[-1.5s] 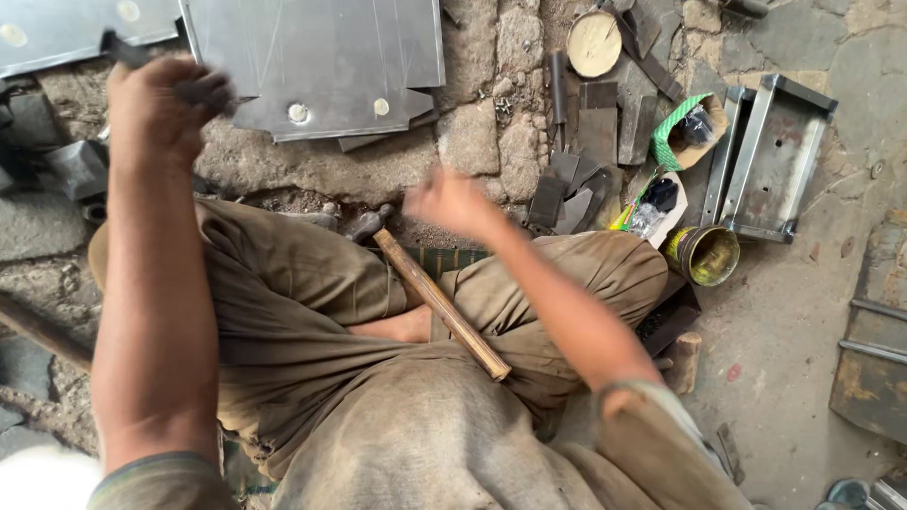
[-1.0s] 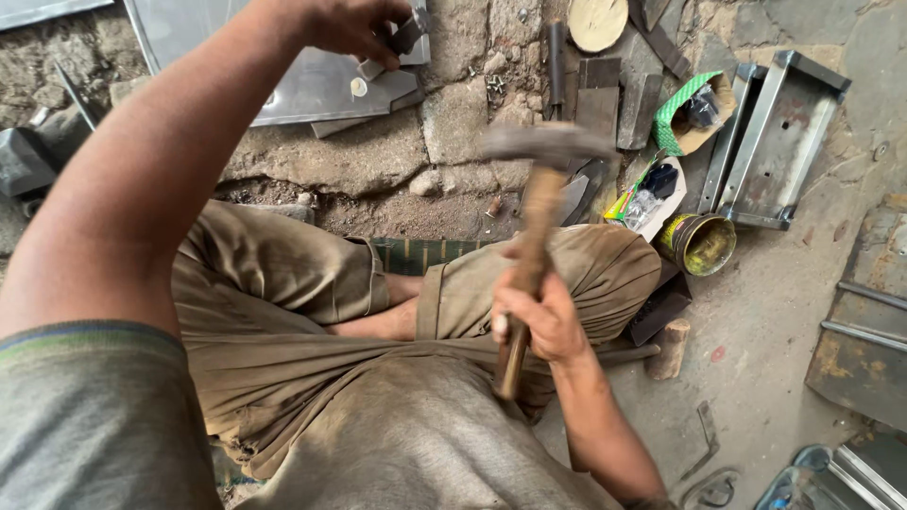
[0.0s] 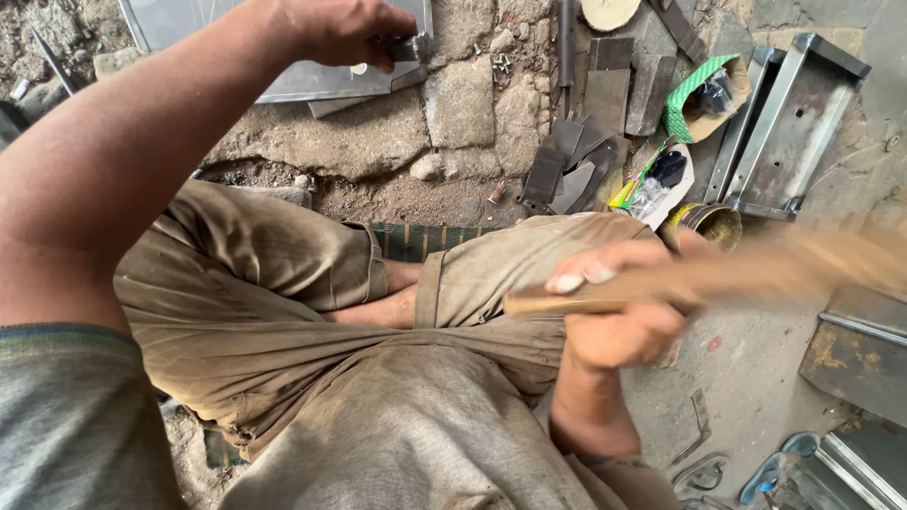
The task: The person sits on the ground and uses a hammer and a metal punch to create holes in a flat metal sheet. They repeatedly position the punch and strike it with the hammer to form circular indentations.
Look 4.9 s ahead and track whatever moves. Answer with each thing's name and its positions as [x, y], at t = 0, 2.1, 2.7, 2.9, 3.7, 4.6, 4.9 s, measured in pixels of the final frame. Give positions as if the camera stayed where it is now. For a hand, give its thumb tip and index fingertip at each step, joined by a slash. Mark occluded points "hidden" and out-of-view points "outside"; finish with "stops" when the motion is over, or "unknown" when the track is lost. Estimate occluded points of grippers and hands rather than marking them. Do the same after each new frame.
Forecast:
ball-peen hammer with wooden handle: [751, 269] [806, 344] [538, 154] [659, 165] [534, 145] [451, 203] [442, 259]
dark steel punch bar: [404, 48] hidden [345, 21] [352, 10] [314, 22] [279, 66] [273, 123]
right hand: [631, 283]/[630, 243] [777, 377]/[752, 298] [546, 222]/[516, 209] [661, 246]/[612, 213] [552, 202]/[519, 199] [456, 218]/[452, 236] [433, 98]/[452, 81]

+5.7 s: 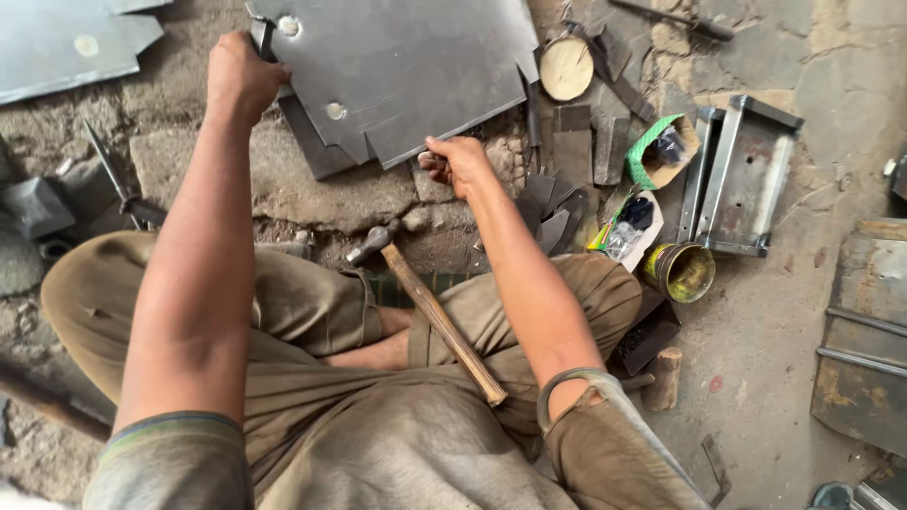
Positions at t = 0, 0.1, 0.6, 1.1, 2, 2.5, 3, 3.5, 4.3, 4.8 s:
ball-peen hammer with wooden handle: [432, 309] [432, 309] [430, 309] [515, 187] [535, 139] [593, 152] [451, 149] [502, 153] [491, 161] [502, 180]
dark steel punch bar: [264, 42] [262, 58] [312, 72] [340, 81] [314, 83] [317, 82] [297, 89] [291, 96] [302, 101] [309, 104]
notched grey metal sheet: [400, 50] [402, 62] [411, 90] stops
left hand: [294, 63]/[270, 49] [295, 78]/[273, 70] [321, 79]/[308, 57] [348, 97]/[350, 76] [327, 88]/[317, 80] [329, 94]/[317, 79] [320, 98]/[300, 80] [314, 101]/[289, 84] unknown
right hand: [424, 135]/[423, 145] [427, 143]/[427, 152] [407, 309]/[422, 274] [490, 244]/[496, 220] [508, 206]/[515, 189] [550, 210]/[560, 179] [472, 208]/[486, 195] [496, 220]/[505, 203] [484, 215]/[491, 195] [492, 241]/[497, 216]

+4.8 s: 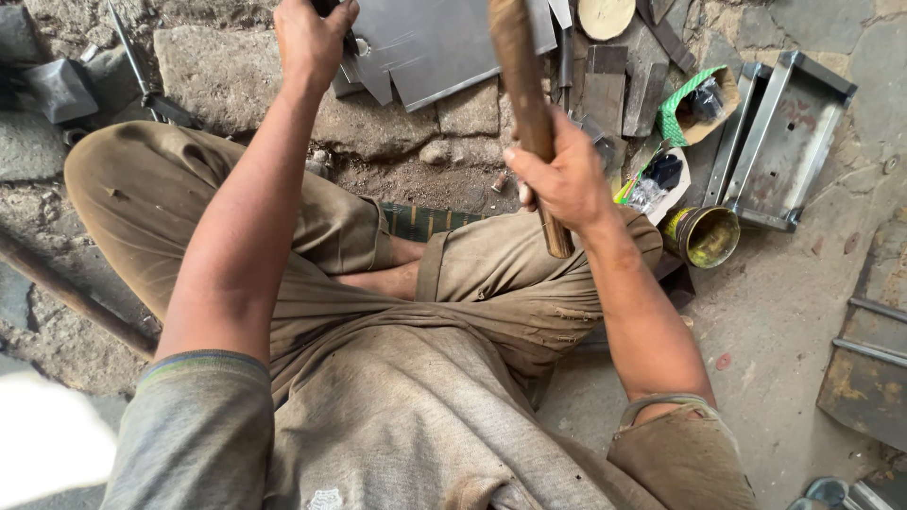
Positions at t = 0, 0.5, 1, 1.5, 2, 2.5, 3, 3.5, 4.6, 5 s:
ball-peen hammer with wooden handle: [524, 92] [464, 64] [520, 103] [519, 96] [826, 8] [530, 106] [527, 152] [529, 132] [554, 125] [753, 177]
dark steel punch bar: [332, 14] [344, 16] [322, 20] [322, 18] [335, 20] outside [372, 8] [370, 3] [372, 15] [381, 26]
left hand: outside [367, 16]/outside outside outside [359, 9]/outside outside [384, 11]/outside [378, 9]/outside [382, 28]/[381, 12] [378, 52]/[380, 30]
right hand: [508, 156]/[515, 131] [445, 93]/[464, 68] [503, 149]/[513, 136] [503, 153]/[511, 141] [709, 18]/[688, 26] [514, 169]/[521, 157] [510, 202]/[511, 184] [509, 188]/[513, 176] [524, 186]/[531, 172] [603, 175]/[592, 182]

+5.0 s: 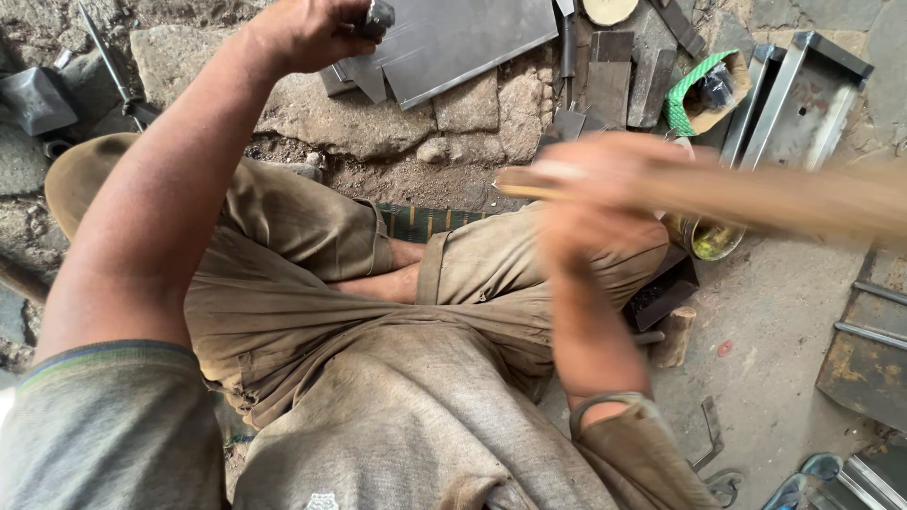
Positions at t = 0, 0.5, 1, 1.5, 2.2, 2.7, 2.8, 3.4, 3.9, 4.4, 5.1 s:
ball-peen hammer with wooden handle: [765, 198] [437, 215] [395, 234] [411, 234] [415, 229] [416, 231] [417, 235] [417, 234] [418, 234] [441, 236] [460, 223]
dark steel punch bar: [371, 23] [258, 94] hidden hidden hidden [252, 145] [252, 145] [252, 145] [252, 145] [245, 122] [233, 84]
notched grey metal sheet: [437, 20] [437, 20] outside outside outside outside outside hidden hidden hidden hidden
notched grey metal sheet: outside outside outside outside outside outside outside outside [371, 3] [377, 11] [377, 11]
left hand: [370, 47]/[371, 24] [262, 93]/[252, 80] outside outside outside outside outside [253, 26]/[239, 21] [271, 14]/[244, 0] [264, 129]/[251, 117] [194, 42]/[212, 42]
right hand: [606, 190]/[595, 199] [428, 244]/[436, 234] [386, 243]/[403, 228] [396, 236]/[404, 212] [392, 222]/[391, 207] [393, 223]/[391, 210] [394, 223]/[392, 211] [394, 227]/[394, 217] [395, 228]/[396, 220] [427, 214]/[416, 206] [458, 201]/[444, 199]

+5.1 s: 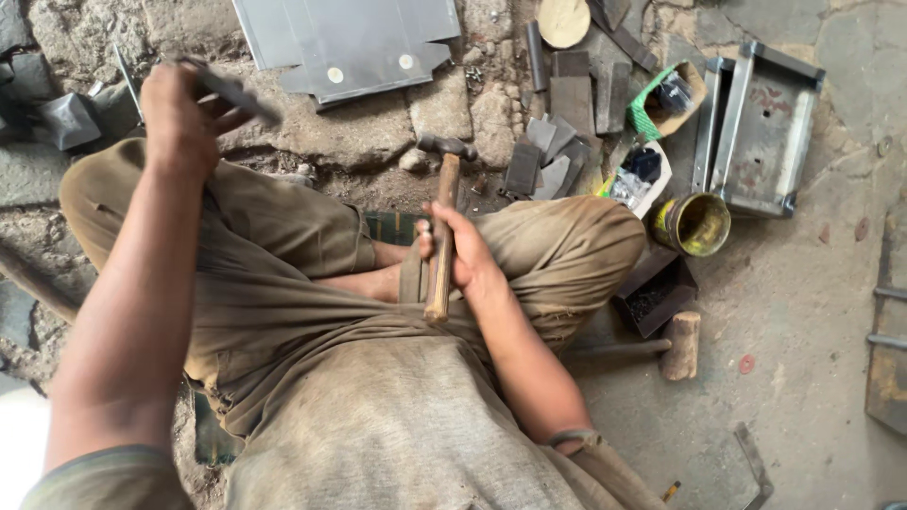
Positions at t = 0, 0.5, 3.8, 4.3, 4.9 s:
ball-peen hammer with wooden handle: [444, 227] [486, 191] [412, 79] [487, 54] [442, 77]
dark steel punch bar: [230, 93] hidden [342, 40] [320, 29] [289, 32]
right hand: [439, 205]/[428, 206] [474, 228]/[474, 202] [433, 97]/[434, 118] [512, 117]/[480, 131] [457, 113]/[454, 135]

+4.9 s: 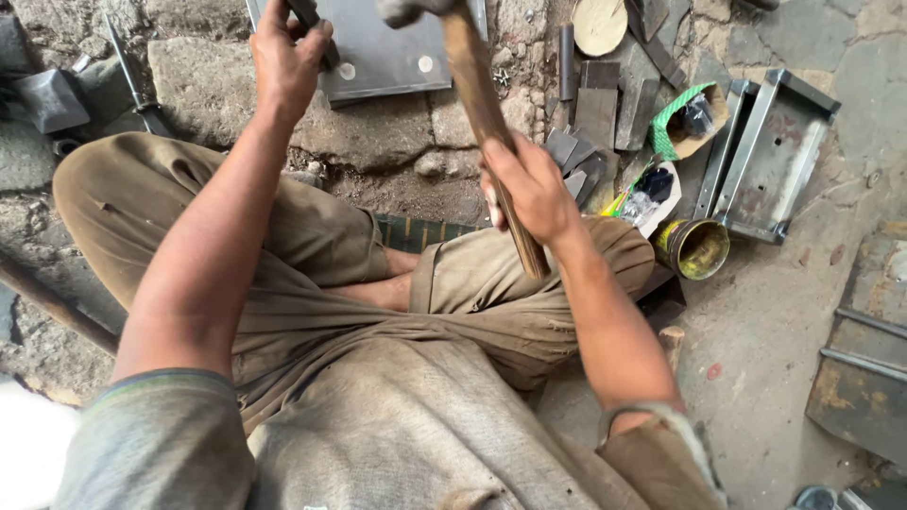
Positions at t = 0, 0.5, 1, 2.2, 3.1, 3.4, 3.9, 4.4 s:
ball-peen hammer with wooden handle: [488, 120] [584, 99] [462, 137] [432, 278] [432, 278] [442, 268] [779, 123] [522, 114]
dark steel punch bar: [312, 25] [317, 15] [314, 47] outside [356, 3] [366, 10] [377, 16] [351, 15]
notched grey metal sheet: [371, 25] [371, 25] [371, 25] outside [473, 47] stops
left hand: [328, 20]/outside [332, 26]/[320, 4] [325, 39]/[307, 24] outside outside/[365, 1] [376, 18]/[370, 11] [384, 36]/[376, 14] [360, 16]/[354, 6]
right hand: [494, 149]/[484, 165] [594, 164]/[541, 160] [464, 159]/[462, 177] [471, 48]/[468, 58] [451, 224]/[463, 225] [425, 281]/[429, 260] [622, 119]/[626, 118] [501, 175]/[515, 138]

